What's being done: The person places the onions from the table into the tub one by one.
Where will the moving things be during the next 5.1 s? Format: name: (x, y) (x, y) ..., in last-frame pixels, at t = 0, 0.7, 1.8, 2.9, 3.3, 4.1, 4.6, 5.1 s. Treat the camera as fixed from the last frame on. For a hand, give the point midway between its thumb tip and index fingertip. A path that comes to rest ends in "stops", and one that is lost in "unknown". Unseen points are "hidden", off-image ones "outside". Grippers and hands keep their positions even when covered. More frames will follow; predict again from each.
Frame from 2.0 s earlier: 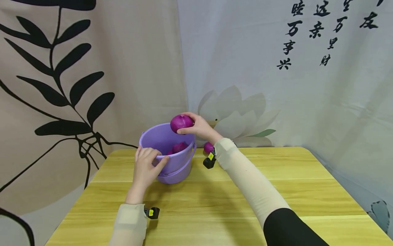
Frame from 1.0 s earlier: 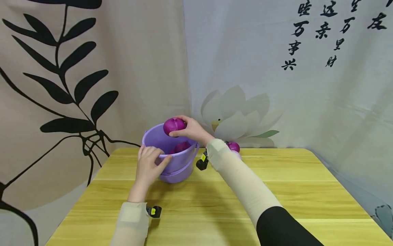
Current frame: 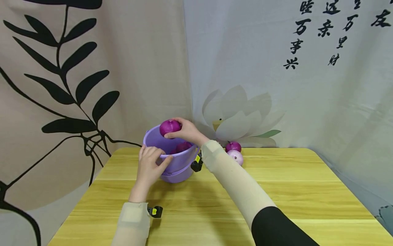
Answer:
dark purple onion: (170, 128) (167, 134) (166, 149) stops
pale lilac onion: (235, 159) (235, 159) (235, 159) (235, 159) (235, 159) (232, 160) (228, 159) (225, 159)
right hand: (164, 128) (162, 134) (160, 146) (217, 129) (233, 145) (232, 157) (225, 157) (219, 158)

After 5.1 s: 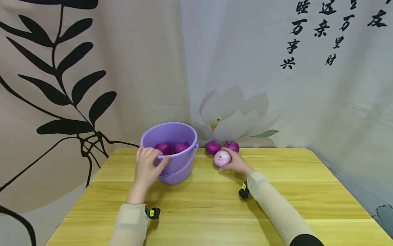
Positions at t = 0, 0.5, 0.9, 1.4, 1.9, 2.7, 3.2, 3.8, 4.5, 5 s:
pale lilac onion: (222, 159) (226, 162) (232, 162) (235, 161) (237, 160) (240, 160) (243, 158) (246, 153) (246, 149) (247, 146)
right hand: (217, 158) (220, 161) (226, 160) (230, 159) (232, 159) (234, 158) (237, 156) (240, 151) (240, 147) (240, 145)

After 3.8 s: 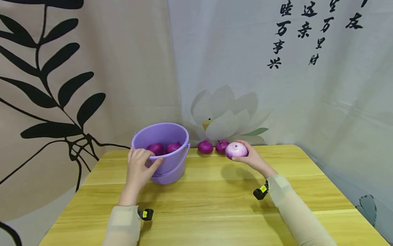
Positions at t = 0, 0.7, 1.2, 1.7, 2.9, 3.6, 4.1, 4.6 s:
pale lilac onion: (236, 151) (236, 147) (237, 144) (236, 142) (231, 135) (226, 133) (223, 133) (221, 131)
right hand: (230, 149) (230, 146) (231, 143) (231, 140) (225, 134) (221, 131) (218, 130) (215, 130)

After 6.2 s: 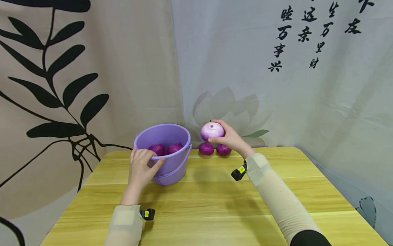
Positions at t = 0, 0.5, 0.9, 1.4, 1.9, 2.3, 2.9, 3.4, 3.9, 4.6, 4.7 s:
pale lilac onion: (212, 132) (208, 130) (203, 130) (198, 130) (193, 130) (188, 131) (180, 134) (173, 138) (169, 143) (163, 155) (163, 155)
right hand: (207, 130) (202, 129) (198, 129) (192, 129) (187, 129) (182, 129) (174, 132) (167, 137) (164, 141) stops

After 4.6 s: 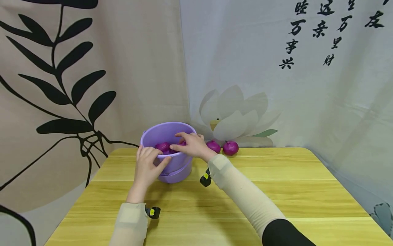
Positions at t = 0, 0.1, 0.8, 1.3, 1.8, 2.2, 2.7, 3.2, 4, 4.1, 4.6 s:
right hand: (170, 141) (170, 141) (197, 132) (225, 138) (230, 147) (231, 149) (229, 148) stops

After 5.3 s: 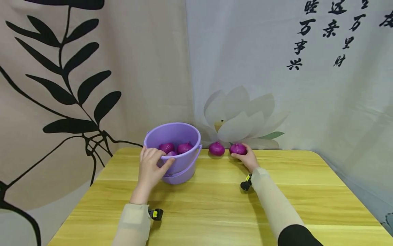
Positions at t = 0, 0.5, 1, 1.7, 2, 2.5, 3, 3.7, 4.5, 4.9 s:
dark purple onion: (238, 150) (242, 146) (243, 146) (244, 146) (246, 147) (248, 147) (247, 146) (246, 144) (242, 140) (241, 138)
right hand: (233, 149) (238, 145) (239, 145) (240, 145) (242, 146) (243, 145) (243, 144) (242, 142) (238, 138) (236, 136)

